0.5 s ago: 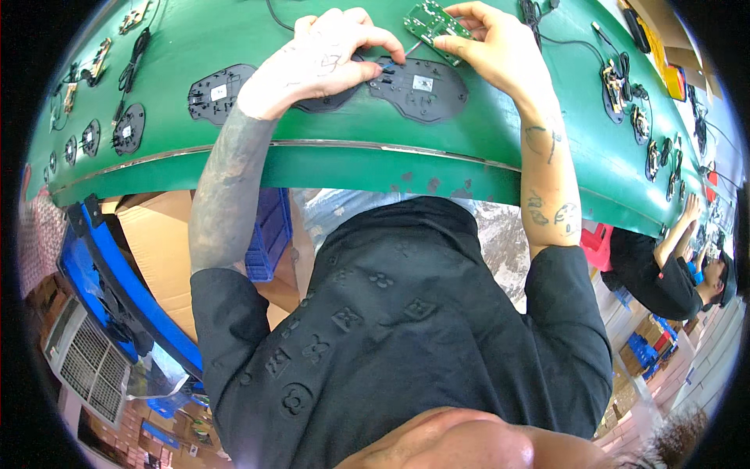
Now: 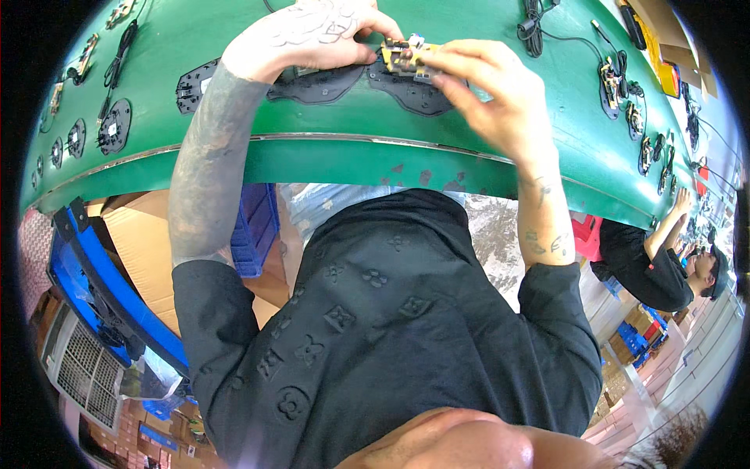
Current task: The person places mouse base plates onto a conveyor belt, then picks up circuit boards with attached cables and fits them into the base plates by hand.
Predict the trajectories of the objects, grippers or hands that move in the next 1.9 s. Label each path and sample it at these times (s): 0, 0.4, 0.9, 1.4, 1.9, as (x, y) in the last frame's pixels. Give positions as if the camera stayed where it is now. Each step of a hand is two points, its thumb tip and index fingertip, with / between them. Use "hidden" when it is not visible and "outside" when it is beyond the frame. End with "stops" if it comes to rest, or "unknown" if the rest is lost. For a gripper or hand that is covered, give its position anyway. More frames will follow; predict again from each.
mouse circuit board with cable: (410, 59) (408, 69) (418, 71) (449, 55) (455, 60)
black mouse base plate: (416, 84) (421, 83) (429, 85) (457, 71) (463, 72)
left hand: (369, 53)/(384, 37) (376, 62)/(391, 37) (392, 89)/(396, 42) (439, 70)/(443, 42) (438, 74)/(436, 40)
right hand: (440, 78)/(425, 54) (435, 100)/(409, 78) (456, 101)/(428, 79) (471, 83)/(460, 63) (482, 70)/(485, 61)

